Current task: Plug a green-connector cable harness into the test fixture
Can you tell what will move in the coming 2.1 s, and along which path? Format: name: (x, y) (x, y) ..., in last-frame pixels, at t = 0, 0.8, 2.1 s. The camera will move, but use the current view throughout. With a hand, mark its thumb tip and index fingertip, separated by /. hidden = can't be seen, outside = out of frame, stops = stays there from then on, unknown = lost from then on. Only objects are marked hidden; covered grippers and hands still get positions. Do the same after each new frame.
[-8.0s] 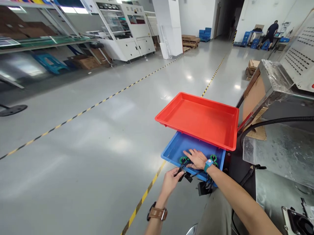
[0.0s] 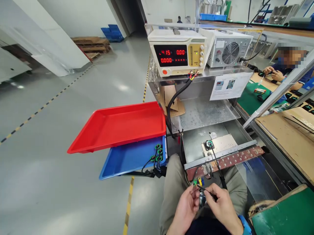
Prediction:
left hand: (195, 184)/(197, 189) (195, 188)/(197, 182) (194, 186)/(194, 181)
right hand: (204, 191)/(206, 199) (202, 185)/(202, 191) (203, 179)/(205, 187)

